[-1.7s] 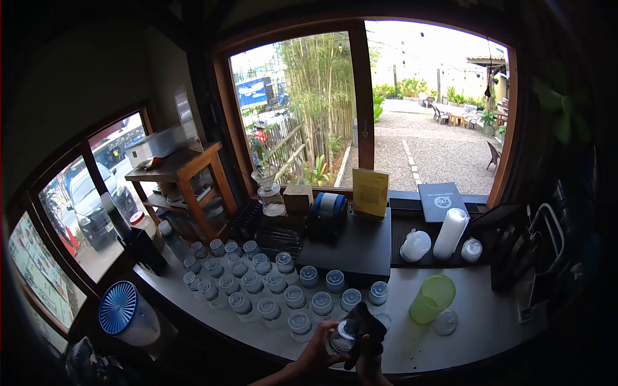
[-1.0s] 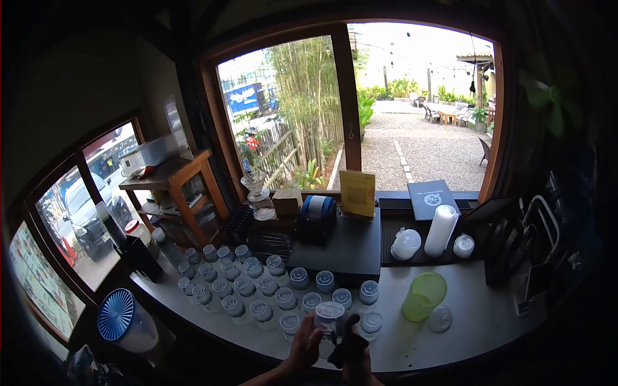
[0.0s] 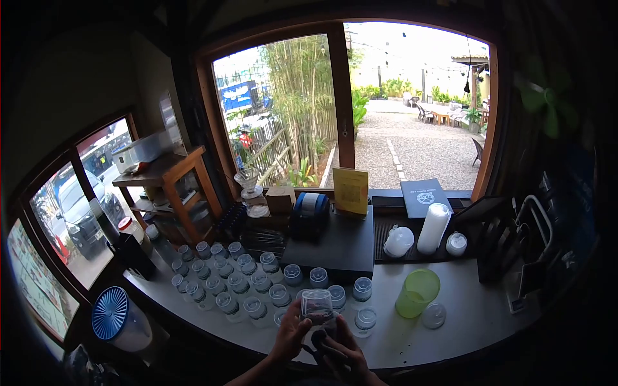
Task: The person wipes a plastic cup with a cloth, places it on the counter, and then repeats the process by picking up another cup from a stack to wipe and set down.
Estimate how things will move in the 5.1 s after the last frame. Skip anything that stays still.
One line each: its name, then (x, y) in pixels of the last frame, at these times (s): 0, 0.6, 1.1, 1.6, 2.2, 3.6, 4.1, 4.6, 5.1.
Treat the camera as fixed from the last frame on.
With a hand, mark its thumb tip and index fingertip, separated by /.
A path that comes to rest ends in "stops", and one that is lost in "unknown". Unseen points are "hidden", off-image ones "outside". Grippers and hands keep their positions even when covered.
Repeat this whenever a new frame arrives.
dark cloth: (327, 348) (330, 346) (328, 349) (325, 348) (321, 347) (385, 359) (398, 351) (393, 334) (397, 326)
clear plastic cup: (317, 307) (320, 313) (323, 319) (320, 316) (307, 316) (357, 349) (382, 343) (385, 297) (385, 297)
left hand: (312, 322)/(314, 303) (317, 327)/(312, 306) (314, 328)/(314, 306) (310, 321)/(309, 308) (300, 324)/(307, 312) (358, 358)/(354, 331) (384, 350)/(377, 328) (379, 351)/(377, 324) (258, 316)/(258, 309)
right hand: (327, 351)/(324, 336) (328, 348)/(327, 329) (328, 351)/(326, 329) (329, 347)/(323, 336) (331, 351)/(325, 342) (380, 360)/(375, 349) (399, 351)/(401, 342) (396, 331)/(403, 324) (403, 322)/(409, 317)

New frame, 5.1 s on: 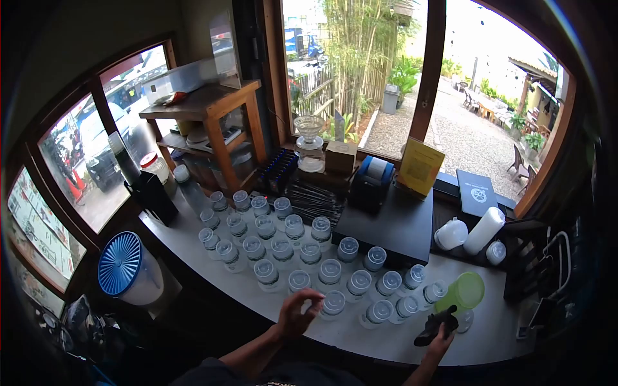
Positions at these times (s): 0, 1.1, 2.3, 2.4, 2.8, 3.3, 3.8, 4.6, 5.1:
dark cloth: (436, 325) (345, 322) (236, 281) (241, 286) (259, 294) (280, 302) (345, 315) (455, 301) (442, 327)
clear plastic cup: (182, 175) (172, 177) (201, 268) (205, 277) (211, 274) (246, 258) (332, 301) (441, 338) (464, 335)
green plastic pitcher: (462, 294) (462, 294) (462, 294) (462, 294) (462, 294) (462, 294) (462, 294) (477, 275) (483, 270)
left hand: (317, 304)/(319, 296) (192, 189)/(184, 181) (223, 303)/(243, 292) (227, 308)/(245, 296) (231, 304)/(256, 284) (267, 295)/(274, 265) (320, 323)/(331, 295) (397, 348)/(396, 317) (421, 353)/(416, 319)
right hand: (445, 323)/(449, 318) (351, 324)/(358, 315) (231, 277)/(240, 267) (235, 279)/(244, 274) (272, 295)/(278, 271) (267, 305)/(283, 296) (332, 322)/(359, 300) (470, 293)/(463, 292) (435, 337)/(443, 311)

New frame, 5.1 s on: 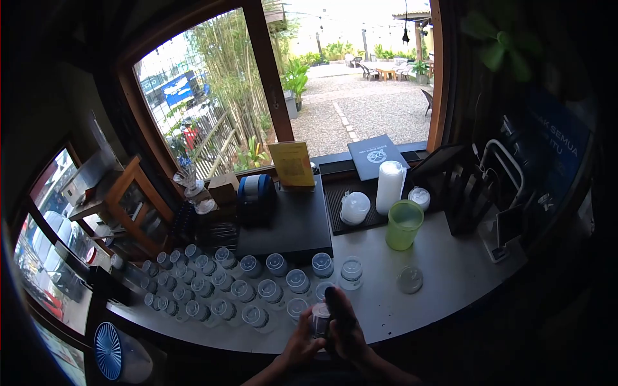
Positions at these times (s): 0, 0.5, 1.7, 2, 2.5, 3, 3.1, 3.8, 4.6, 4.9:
dark cloth: (339, 309) (332, 315) (288, 373) outside (346, 347) (414, 283) (411, 278) (419, 261) (427, 271) (408, 276)
clear plastic cup: (321, 320) (317, 330) (274, 379) (272, 380) (325, 345) (387, 297) (381, 280) (387, 244) (344, 235) (341, 232)
left hand: (328, 340)/(316, 308) (320, 341)/(310, 315) outside/(270, 369) outside/(270, 368) (326, 348)/(321, 330) (392, 288)/(381, 280) (388, 279)/(377, 270) (401, 244)/(379, 230) (350, 237)/(341, 217) (351, 253)/(339, 238)
right hand: (332, 322)/(335, 293) (329, 323)/(327, 302) outside/(286, 364) outside/(280, 383) (347, 354)/(340, 342) (420, 277)/(411, 278) (416, 276)/(406, 277) (423, 262)/(414, 255) (434, 268)/(425, 263) (414, 276)/(404, 264)

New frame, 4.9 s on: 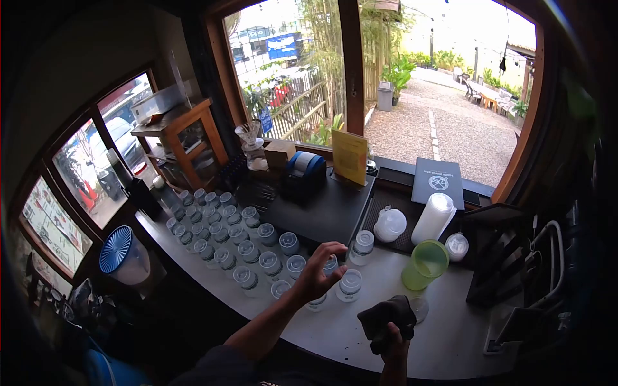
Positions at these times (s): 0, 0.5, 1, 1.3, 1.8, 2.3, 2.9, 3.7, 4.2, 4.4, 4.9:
dark cloth: (387, 320) (216, 292) (178, 274) (194, 252) (205, 230) (201, 229) (169, 226) (147, 199) (146, 212) (143, 214) (156, 241)
clear plastic cup: (159, 183) (159, 183) (159, 183) (159, 183) (159, 183) (158, 183) (152, 195) (145, 213) (149, 223) (145, 219) (173, 242)
left hand: (344, 269)/(342, 250) (185, 290)/(187, 287) (143, 263)/(143, 259) (145, 240)/(145, 237) (153, 212)/(148, 206) (162, 190)/(158, 181) (153, 207)/(156, 185) (139, 221)/(157, 207) (143, 230)/(161, 219) (145, 226)/(154, 215) (166, 250)/(176, 231)
right hand: (391, 325)/(393, 308) (219, 294)/(223, 284) (182, 262)/(183, 261) (197, 249)/(199, 245) (205, 233)/(212, 225) (200, 231)/(206, 230) (161, 229)/(177, 224) (139, 203)/(155, 196) (140, 215)/(150, 210) (138, 221)/(145, 212) (150, 239)/(158, 229)

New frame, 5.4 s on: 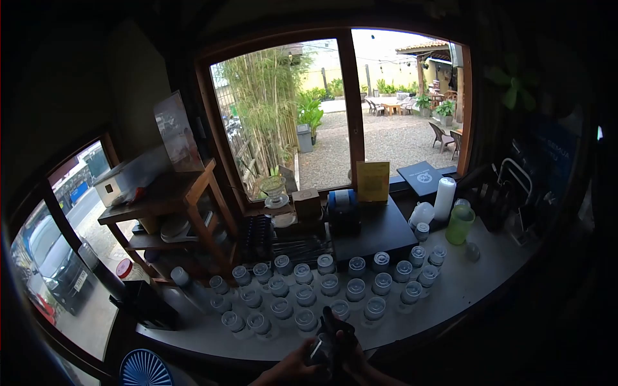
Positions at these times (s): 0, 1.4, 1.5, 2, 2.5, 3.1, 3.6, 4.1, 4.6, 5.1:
dark cloth: (335, 336) (336, 350) (335, 351) (316, 361) (288, 346) (291, 353) (271, 351) (232, 355) (239, 346) (293, 344)
clear plastic cup: (321, 353) (322, 337) (320, 339) (291, 341) (250, 293) (284, 265) stops
clear plastic cup: (181, 277) (181, 277) (181, 277) (181, 277) (181, 277) (181, 277) (181, 277) (174, 270) (234, 325) (282, 354)
left hand: (320, 365)/(313, 339) (319, 344)/(316, 337) (321, 346)/(318, 338) (301, 346)/(284, 337) (265, 303)/(243, 285) (289, 280)/(276, 256) (203, 261)/(189, 245) (180, 276)/(167, 264) (234, 338)/(219, 310) (276, 367)/(285, 348)
right hand: (332, 342)/(329, 322) (334, 361)/(333, 335) (334, 363)/(332, 337) (335, 371)/(312, 357) (292, 353)/(278, 341) (293, 360)/(287, 348) (274, 357)/(268, 345) (235, 359)/(227, 350) (232, 348)/(235, 328) (288, 341)/(284, 338)

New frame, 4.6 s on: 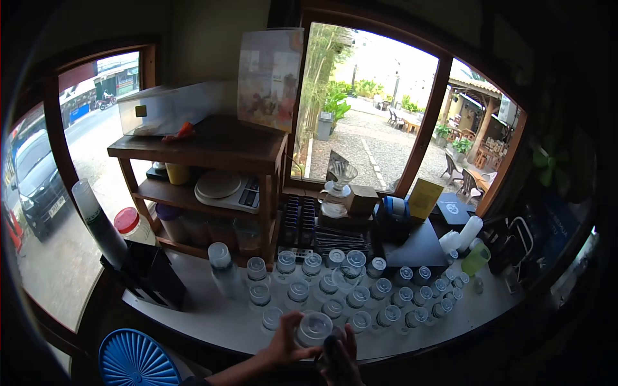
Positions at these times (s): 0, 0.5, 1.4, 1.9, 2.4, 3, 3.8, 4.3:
dark cloth: (334, 357) (362, 348) (419, 348) (434, 329) (424, 338) (424, 339) (411, 353) (406, 361)
clear plastic cup: (315, 330) (351, 358) (403, 327) (401, 338) (399, 348) (395, 352) (408, 337) (408, 335)
left hand: (318, 347)/(299, 313) (350, 373)/(356, 352) (413, 337)/(396, 319) (406, 344)/(400, 334) (401, 347)/(396, 334) (399, 356)/(388, 345) (418, 339)/(401, 326) (417, 341)/(399, 321)
right hand: (318, 358)/(332, 336) (360, 345)/(350, 341) (416, 340)/(426, 316) (448, 325)/(430, 310) (429, 336)/(422, 320) (435, 331)/(420, 318) (414, 362)/(411, 341) (415, 357)/(413, 338)

